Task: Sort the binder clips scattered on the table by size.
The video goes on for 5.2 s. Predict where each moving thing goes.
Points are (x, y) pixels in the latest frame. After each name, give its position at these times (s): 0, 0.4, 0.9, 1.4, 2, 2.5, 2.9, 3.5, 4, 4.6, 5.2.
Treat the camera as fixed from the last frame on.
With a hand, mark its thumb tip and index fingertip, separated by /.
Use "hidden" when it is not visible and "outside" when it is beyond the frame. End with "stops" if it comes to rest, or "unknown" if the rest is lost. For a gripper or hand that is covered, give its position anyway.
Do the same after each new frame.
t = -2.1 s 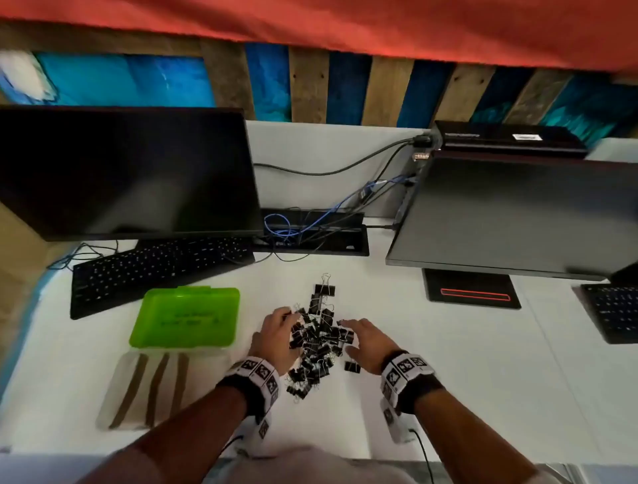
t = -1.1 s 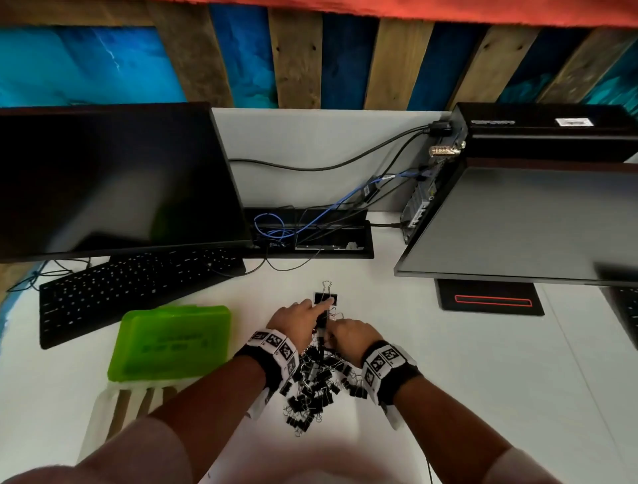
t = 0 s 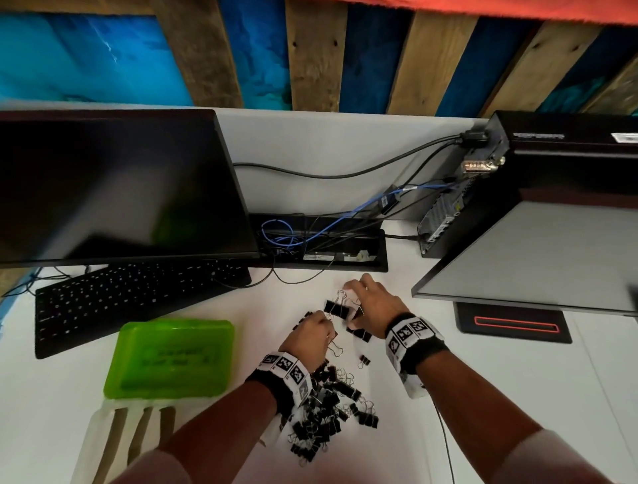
large black binder clip: (337, 309) (336, 313) (338, 317) (334, 313) (342, 310) (407, 345) (445, 368) stops
large black binder clip: (326, 327) (317, 323) (307, 319) (300, 318) (313, 320) (391, 361) (433, 405) (422, 392) (412, 382) stops
bunch of large black binder clips: (360, 332) (353, 334) (357, 344) (350, 334) (349, 335) (412, 378) (450, 402) (455, 400) stops
left hand: (320, 340)/(329, 342) (313, 337)/(320, 336) (299, 324)/(299, 322) (287, 318)/(293, 316) (301, 316)/(306, 314) (380, 352)/(387, 354) (423, 384)/(437, 384) (380, 377)/(409, 356) (323, 440)/(330, 417) (309, 398)/(308, 376) (319, 397)/(317, 384)
right hand: (351, 324)/(345, 290) (350, 321)/(334, 303) (341, 326)/(340, 309) (355, 336)/(341, 299) (356, 341)/(355, 327) (425, 387)/(425, 375) (462, 411)/(453, 382) (419, 394)/(409, 387) (362, 422)/(359, 412) (350, 390)/(357, 397) (336, 387)/(334, 390)

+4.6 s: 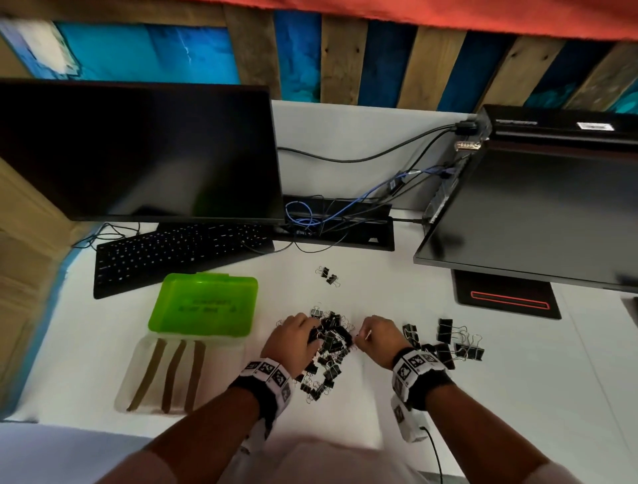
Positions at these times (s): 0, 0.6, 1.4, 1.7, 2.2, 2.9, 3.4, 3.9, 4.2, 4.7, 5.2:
bunch of medium black binder clips: hidden hidden hidden hidden (352, 351) (357, 355) (413, 388) (408, 393) (394, 391) hidden hidden
left hand: (321, 339)/(320, 322) (328, 340)/(328, 331) (320, 345)/(328, 342) (326, 356)/(333, 346) (333, 353)/(340, 353) (329, 329)/(339, 329) (404, 377)/(407, 377) (395, 386)/(408, 376) (326, 344)/(353, 338) (302, 335)/(311, 327) (309, 331)/(319, 325)
right hand: (356, 336)/(362, 340) (344, 334)/(342, 336) (337, 374)/(334, 370) (337, 372)/(336, 377) (338, 387)/(319, 376) (364, 363)/(366, 360) (422, 397)/(420, 397) (419, 388)/(423, 386) (376, 345)/(382, 350) (339, 325)/(338, 321) (344, 331)/(329, 331)

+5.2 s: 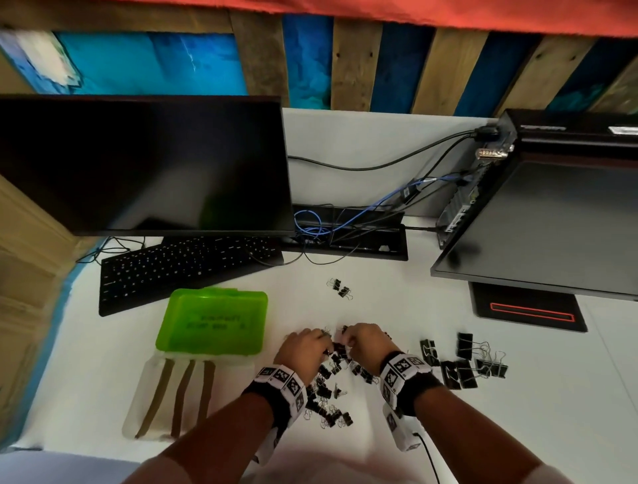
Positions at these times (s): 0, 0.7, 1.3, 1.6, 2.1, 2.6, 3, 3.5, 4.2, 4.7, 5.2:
bunch of medium black binder clips: hidden hidden (339, 375) (355, 377) (358, 382) (420, 423) (439, 439) (419, 416) stops
left hand: (323, 349)/(333, 342) (324, 342)/(330, 339) (312, 356)/(304, 342) (306, 362)/(307, 360) (338, 368)/(336, 359) (401, 407)/(404, 388) (413, 419)/(420, 396) (371, 392)/(385, 382) (307, 399)/(313, 362) (305, 378)/(316, 357) (322, 333)/(325, 309)
right hand: (359, 349)/(344, 349) (346, 346)/(333, 346) (341, 362)/(334, 361) (353, 359)/(345, 358) (361, 366)/(354, 365) (425, 412)/(417, 409) (444, 424)/(434, 423) (420, 386)/(408, 382) (342, 391)/(330, 365) (356, 335)/(343, 314) (349, 326)/(332, 302)

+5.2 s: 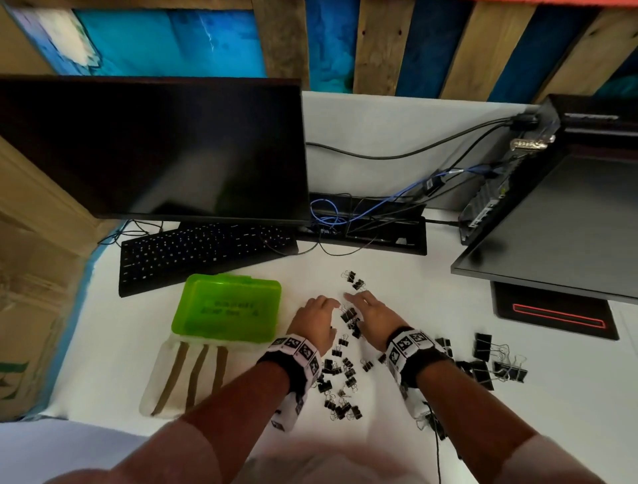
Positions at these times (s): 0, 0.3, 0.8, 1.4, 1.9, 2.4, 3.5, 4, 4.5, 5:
bunch of small black binder clips: hidden hidden hidden hidden hidden hidden (321, 302) (387, 296) (402, 292) (404, 295)
left hand: (335, 325)/(339, 301) (320, 332)/(325, 304) (315, 336)/(326, 312) (314, 345)/(321, 335) (315, 351)/(319, 344) (322, 337)/(331, 330) (312, 289)/(324, 286) (380, 285)/(394, 284) (371, 287)/(398, 279) (344, 321)/(360, 318)
right hand: (363, 320)/(346, 294) (352, 312)/(341, 309) (401, 355)/(394, 353) (390, 348)/(381, 340) (373, 348)/(364, 349) (354, 336)/(344, 334) (325, 312)/(321, 284) (390, 305)/(386, 282) (408, 301)/(402, 279) (370, 333)/(362, 333)

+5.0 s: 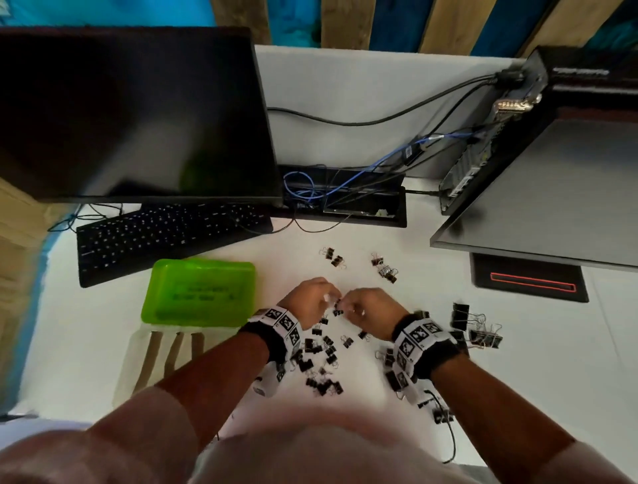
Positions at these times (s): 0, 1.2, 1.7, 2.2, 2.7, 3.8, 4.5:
left hand: (323, 300)/(339, 296) (272, 358)/(289, 332) (281, 357)/(291, 356) (277, 353)/(301, 337) (276, 351)/(286, 350) (279, 385)/(299, 371) (275, 366)/(287, 367)
right hand: (349, 311)/(341, 311) (318, 348)/(302, 338) (305, 353)/(290, 344) (300, 369)/(312, 357) (307, 351)/(307, 354) (299, 342)/(288, 337) (312, 337)/(307, 337)

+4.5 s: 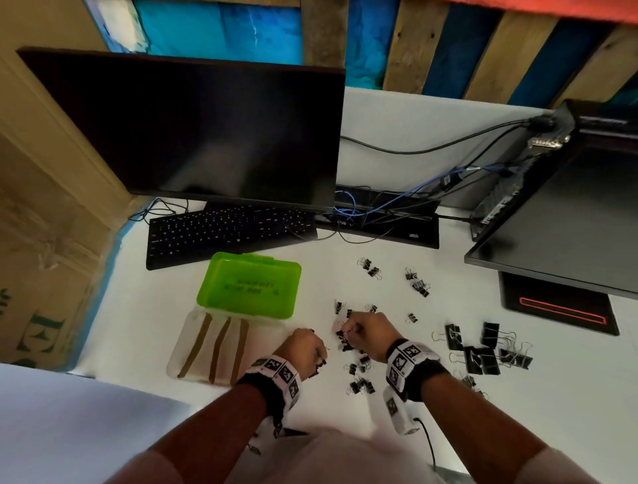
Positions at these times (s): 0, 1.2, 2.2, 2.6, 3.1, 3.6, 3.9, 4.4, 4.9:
left hand: (312, 357)/(323, 361) (406, 287)/(416, 291) (340, 284)/(362, 272) (328, 298)/(340, 287) (330, 300)/(347, 293) (324, 308)/(339, 298) (332, 314)/(345, 305) (337, 349)/(337, 314) (313, 346)/(330, 308)
right hand: (349, 333)/(345, 333) (431, 286)/(423, 285) (403, 299)/(392, 300) (382, 287)/(373, 274) (384, 282)/(365, 259) (386, 278)/(378, 267) (409, 301)/(397, 297) (391, 347)/(374, 334) (408, 337)/(398, 311)

